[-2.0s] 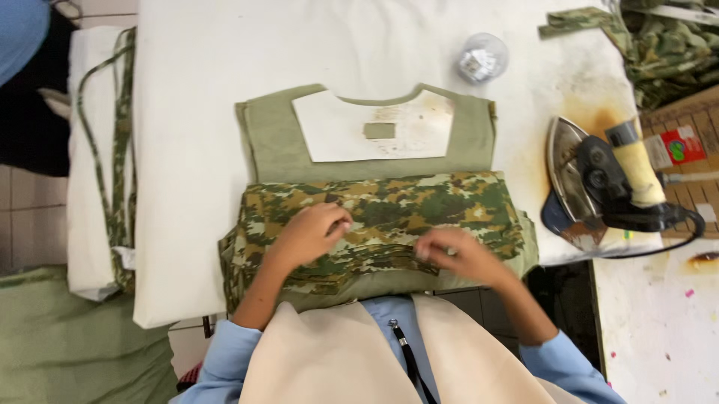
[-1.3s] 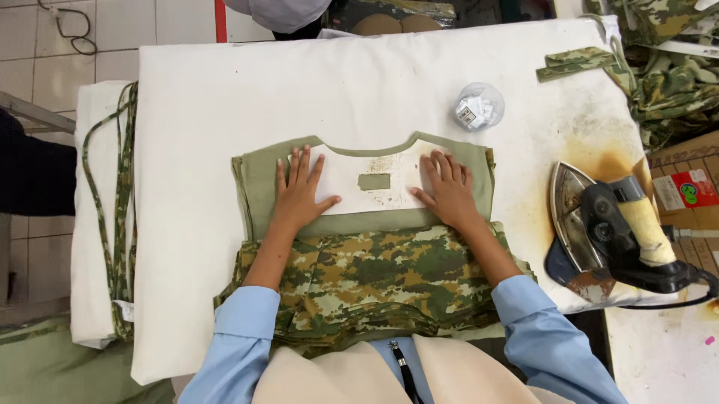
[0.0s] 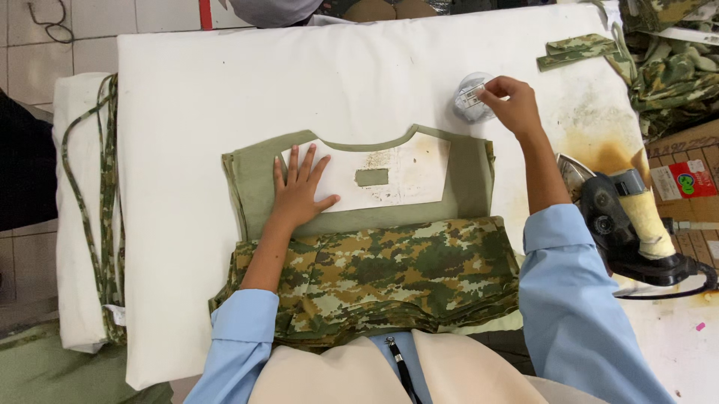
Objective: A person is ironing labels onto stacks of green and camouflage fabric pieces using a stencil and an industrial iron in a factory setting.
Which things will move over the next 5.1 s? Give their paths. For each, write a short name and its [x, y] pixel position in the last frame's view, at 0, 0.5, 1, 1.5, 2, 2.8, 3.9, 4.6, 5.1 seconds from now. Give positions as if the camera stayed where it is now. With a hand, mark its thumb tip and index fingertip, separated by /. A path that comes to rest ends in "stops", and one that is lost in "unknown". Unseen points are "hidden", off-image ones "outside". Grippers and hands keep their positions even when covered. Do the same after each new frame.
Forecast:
industrial steam iron: [620, 222] [620, 222] [620, 222] [620, 222] [620, 222] [620, 222] [608, 223] [408, 180] [409, 180]
small white printed label: [473, 95] [449, 117] [366, 171] [369, 173] [366, 175] [368, 179] stops
left hand: [338, 197]/[327, 157] [338, 196]/[327, 157] [337, 197]/[326, 158] [337, 197]/[327, 158] [340, 202]/[326, 158] [340, 201]/[327, 158] [340, 200]/[326, 156] [344, 204]/[326, 158] [316, 183]/[308, 152]
right hand: [477, 91]/[485, 98] [450, 111]/[443, 101] [363, 174]/[356, 158] [379, 197]/[367, 180] [387, 196]/[369, 182] [390, 193]/[369, 186] [598, 187]/[631, 198] [384, 188]/[397, 158] [389, 186]/[400, 160]

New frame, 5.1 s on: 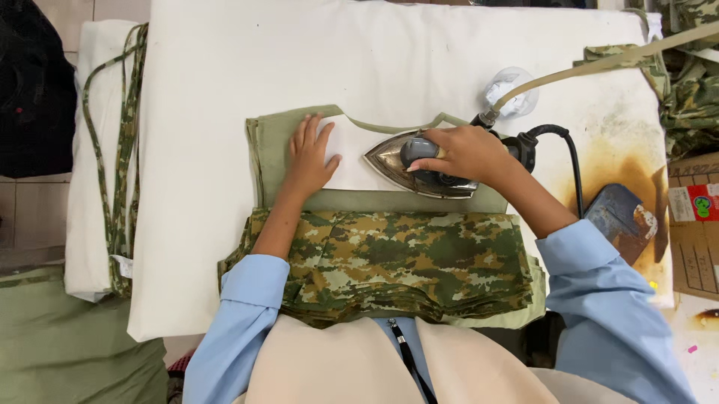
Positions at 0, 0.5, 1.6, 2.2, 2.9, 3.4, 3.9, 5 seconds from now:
white cardboard stencil: [353, 159] [392, 162] [236, 77] [236, 77] [236, 77] [236, 77] [236, 77] [206, 74]
industrial steam iron: [436, 162] [621, 221] [628, 235] stops
green and camouflage fabric piece: [390, 254] [390, 254] [387, 250] [394, 260] [395, 169] [388, 161] [393, 159] [414, 166]
left hand: [338, 158]/[333, 126] [329, 144]/[323, 110] [354, 234]/[356, 235] [277, 266]/[287, 247] [286, 122]/[274, 125] [299, 118]/[296, 103] [321, 103]/[319, 93] [226, 108]/[187, 102]
right hand: [415, 166]/[428, 142] [614, 192]/[638, 186] [455, 264]/[457, 260] [521, 250]/[512, 235] [493, 137]/[495, 132] [453, 135]/[447, 111] [461, 118]/[460, 111] [446, 171]/[451, 152]

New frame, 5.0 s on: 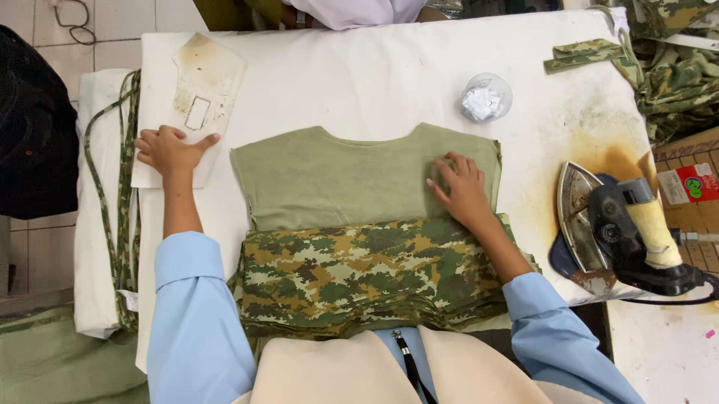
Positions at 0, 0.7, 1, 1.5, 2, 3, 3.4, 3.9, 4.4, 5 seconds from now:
white cardboard stencil: [198, 112] [348, 152] [377, 187] [374, 178] stops
left hand: [218, 141]/[182, 139] [330, 189]/[318, 127] [355, 198]/[346, 143] [345, 217]/[319, 150] [344, 210]/[322, 149] [341, 206]/[324, 149] [344, 206]/[325, 150] [344, 199]/[327, 150] stops
right hand: [432, 183]/[435, 165] [480, 153]/[493, 118] [405, 178]/[414, 147] [408, 175]/[420, 144] [407, 172]/[414, 146] [409, 176]/[419, 149] [408, 175]/[419, 148] [410, 173]/[419, 148] [494, 104]/[494, 99] [501, 101]/[502, 94]

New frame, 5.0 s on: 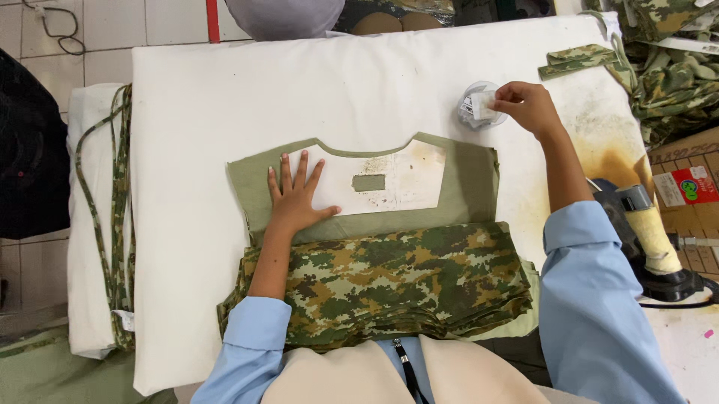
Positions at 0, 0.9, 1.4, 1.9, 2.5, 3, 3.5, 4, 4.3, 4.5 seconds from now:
industrial steam iron: [636, 233] [636, 233] [636, 233] [636, 233] [636, 233] [636, 233] [611, 234] [419, 181] [407, 182] [406, 183]
small white printed label: [483, 105] [365, 173] [366, 183] stops
left hand: [341, 211]/[322, 161] [339, 209]/[319, 161] [339, 210]/[319, 161] [339, 210]/[319, 161] [339, 210]/[319, 161] [338, 210]/[319, 161] [339, 211]/[321, 162] [340, 211]/[319, 160] [337, 204]/[319, 161] [318, 187]/[303, 158]
right hand: [495, 107]/[496, 101] [386, 188]/[369, 178] [387, 200]/[370, 189] [387, 201]/[370, 191] [387, 200]/[368, 191] [554, 182]/[590, 154] [608, 202]/[630, 222] [394, 193]/[415, 167] [379, 191]/[392, 162] [379, 191]/[393, 162]

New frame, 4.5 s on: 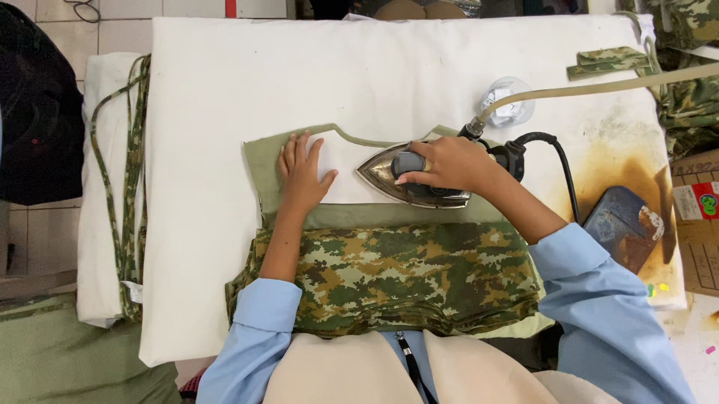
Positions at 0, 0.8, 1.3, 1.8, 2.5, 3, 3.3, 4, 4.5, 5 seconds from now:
white cardboard stencil: [346, 174] [381, 169] [238, 118] stops
industrial steam iron: [428, 174] [631, 252] stops
green and camouflage fabric piece: [388, 268] [388, 268] [388, 268] [404, 264] [395, 190] [389, 188] [393, 188] [385, 194] [388, 194] [405, 208]
left hand: [335, 172]/[322, 142] [316, 149]/[318, 140] [188, 162]/[165, 148] [427, 288]/[425, 272] [282, 141]/[287, 139] [323, 137]/[321, 131] [341, 156]/[339, 139] [249, 150]/[244, 140] [317, 142]/[315, 136] [251, 132]/[212, 111]
right hand: [401, 180]/[415, 152] [638, 215]/[660, 227] [489, 270]/[492, 252] [463, 272]/[466, 280] [493, 148]/[496, 149] [439, 148]/[437, 130] [436, 141]/[446, 135] [454, 167]/[461, 144] [435, 168]/[439, 150] [441, 164]/[446, 148]

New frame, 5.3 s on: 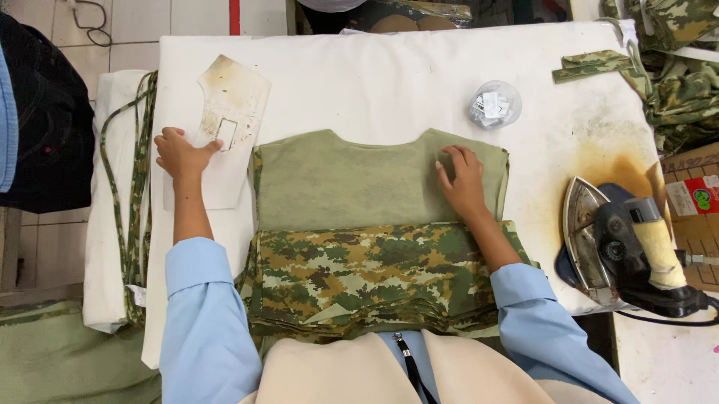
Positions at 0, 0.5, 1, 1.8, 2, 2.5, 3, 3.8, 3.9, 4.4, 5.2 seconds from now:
white cardboard stencil: [225, 135] [342, 155] [382, 177] stops
left hand: [218, 143]/[182, 136] [322, 154]/[332, 120] [352, 219]/[341, 156] [346, 212]/[336, 155] [344, 211]/[335, 154] [342, 212]/[334, 155] [345, 211]/[335, 154] [348, 203]/[337, 152] stops
right hand: [438, 164]/[443, 150] [475, 155]/[487, 127] [418, 173]/[427, 148] [414, 177]/[428, 149] [414, 179]/[426, 151] [412, 179]/[430, 151] [414, 177]/[430, 151] [489, 100]/[503, 108] [488, 107]/[502, 104] [494, 110]/[499, 105] [478, 107]/[481, 103]

